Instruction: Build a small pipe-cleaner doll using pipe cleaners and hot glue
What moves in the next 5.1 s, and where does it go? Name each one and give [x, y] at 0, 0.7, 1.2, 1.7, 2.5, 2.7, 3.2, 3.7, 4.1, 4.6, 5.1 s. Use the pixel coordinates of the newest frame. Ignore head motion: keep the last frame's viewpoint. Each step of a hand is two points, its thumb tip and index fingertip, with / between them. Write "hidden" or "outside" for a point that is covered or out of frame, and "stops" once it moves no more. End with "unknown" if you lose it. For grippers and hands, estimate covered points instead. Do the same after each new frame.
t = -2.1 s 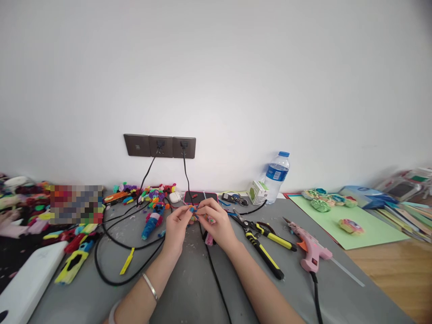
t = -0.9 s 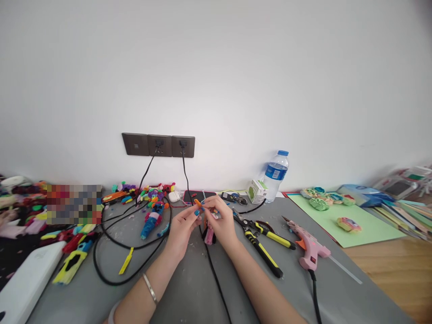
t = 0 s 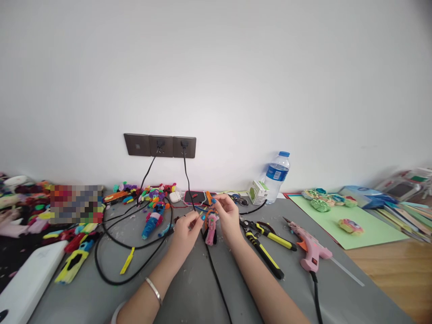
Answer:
small orange pipe-cleaner piece: [209, 199] [202, 203] [197, 205] [196, 206] [197, 208] [198, 209] [201, 212] stops
left hand: [203, 217]/[201, 230] [200, 211]/[201, 212] [201, 211]/[201, 213] [201, 212]/[201, 210] [201, 212]/[199, 214] [199, 212]/[196, 207] [198, 212]/[197, 208] [199, 213]/[195, 211] [199, 214]/[195, 211] [199, 215]/[196, 214] [197, 215]/[198, 215]
right hand: [213, 200]/[214, 200] [207, 205]/[207, 204] [204, 207]/[202, 208] [203, 208]/[200, 209] [203, 207]/[200, 210] [204, 207]/[201, 210] [204, 208]/[204, 212] [205, 206]/[204, 209] [206, 206]/[205, 208] stops

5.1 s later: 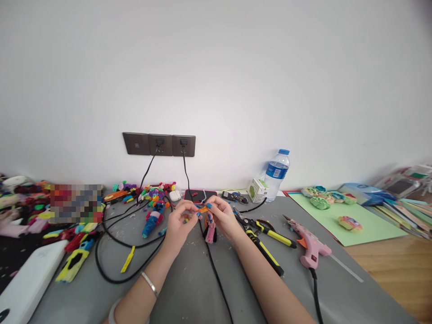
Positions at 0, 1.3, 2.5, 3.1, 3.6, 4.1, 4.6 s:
small orange pipe-cleaner piece: [203, 210] [216, 195] [198, 205] stops
left hand: [197, 213]/[198, 213] [185, 203]/[189, 207] [198, 208]/[197, 210] [197, 207]/[197, 205] stops
right hand: [207, 203]/[207, 206] [222, 193]/[222, 197] [203, 207]/[205, 207] [202, 209]/[198, 210] [202, 209]/[200, 210] stops

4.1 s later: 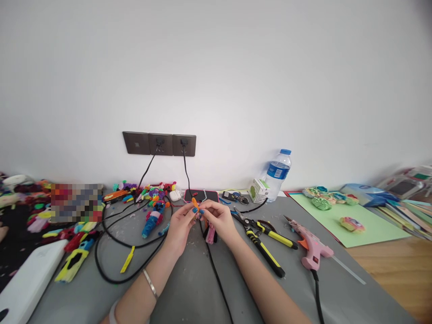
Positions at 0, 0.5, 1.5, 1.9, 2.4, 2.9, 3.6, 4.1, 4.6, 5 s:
small orange pipe-cleaner piece: [195, 203] [196, 204] [196, 205] [196, 204] [195, 203] [194, 204] [194, 206] [199, 215] [200, 213] [204, 216]
yellow and black pliers: [260, 234] [260, 234] [260, 234] [260, 234] [260, 234] [260, 234] [260, 234] [261, 244] [295, 266] [257, 268]
left hand: [197, 208]/[197, 205] [198, 209]/[198, 206] [198, 209]/[197, 208] [198, 209]/[198, 207] [197, 207]/[196, 206] [196, 206]/[195, 204] [199, 209]/[197, 209] [209, 221]/[203, 217] [204, 219]/[202, 216] [201, 220]/[206, 217]
right hand: [201, 210]/[199, 210] [201, 208]/[202, 211] [198, 213]/[201, 215] [200, 210]/[202, 212] [201, 210]/[202, 212] [205, 209]/[201, 206] [229, 195]/[226, 197] [259, 244]/[261, 226] [289, 261]/[275, 257] [248, 272]/[238, 248]

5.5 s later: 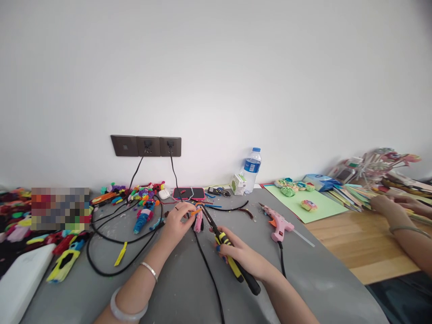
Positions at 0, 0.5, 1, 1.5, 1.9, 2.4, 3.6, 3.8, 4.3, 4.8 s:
small orange pipe-cleaner piece: [194, 212] [195, 214] [196, 215] [196, 216] [194, 212] [190, 206] [203, 214] [205, 217] [204, 219] [202, 214]
yellow and black pliers: [225, 245] [225, 247] [224, 250] [224, 251] [236, 234] [230, 228] [231, 232] stops
left hand: [192, 213]/[196, 212] [193, 214]/[197, 214] [194, 215]/[199, 215] [195, 216]/[199, 216] [195, 215]/[197, 213] [195, 209]/[194, 207] [198, 216]/[198, 214] [198, 219]/[200, 217] [196, 221]/[200, 220] [193, 216]/[197, 217]
right hand: [219, 249]/[212, 232] [217, 251]/[210, 232] [218, 254]/[210, 229] [216, 256]/[210, 227] [228, 234]/[231, 212] [227, 232]/[224, 212] [209, 214]/[210, 220] [211, 216]/[211, 222] [222, 213]/[219, 215] [279, 229]/[284, 240]

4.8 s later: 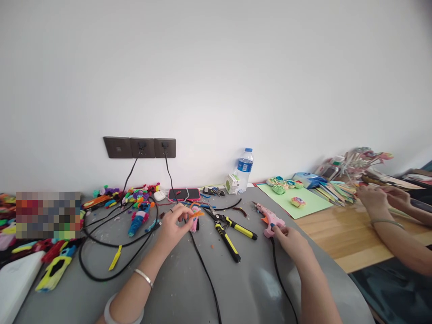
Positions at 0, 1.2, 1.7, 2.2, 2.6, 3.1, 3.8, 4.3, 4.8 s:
small orange pipe-cleaner piece: [198, 214] [188, 208] stops
pink hot glue gun: [271, 220] [229, 201] [224, 208] [223, 208] [223, 209] [223, 209] [223, 208] [222, 207] [237, 202]
left hand: [189, 217]/[192, 217] [184, 209]/[186, 209] stops
right hand: [271, 226]/[276, 236] [226, 212]/[219, 216] [223, 217]/[218, 225] [222, 218]/[219, 225] [222, 218]/[219, 226] [222, 218]/[222, 226] [221, 219]/[221, 226] [220, 218]/[223, 226] [234, 213]/[231, 221]

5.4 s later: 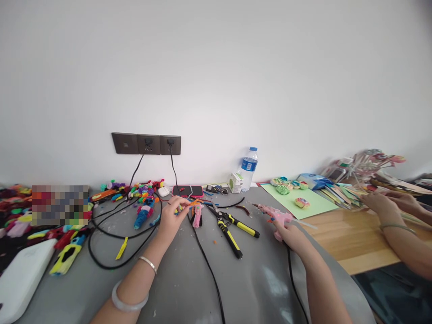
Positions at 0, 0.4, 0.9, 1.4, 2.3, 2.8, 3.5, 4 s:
small orange pipe-cleaner piece: [192, 204] [192, 204] [192, 203] [190, 202] [185, 197] [188, 201] stops
yellow and black pliers: [228, 225] [228, 225] [228, 224] [238, 214] [203, 198] stops
left hand: [187, 205]/[189, 206] [188, 205]/[189, 206] [188, 204]/[189, 205] [185, 203]/[187, 203] [177, 197]/[178, 197] [181, 199]/[182, 200] stops
right hand: [270, 218]/[281, 237] [271, 222]/[275, 227] [232, 236]/[232, 219] [237, 224]/[236, 208] [207, 211]/[202, 199] stops

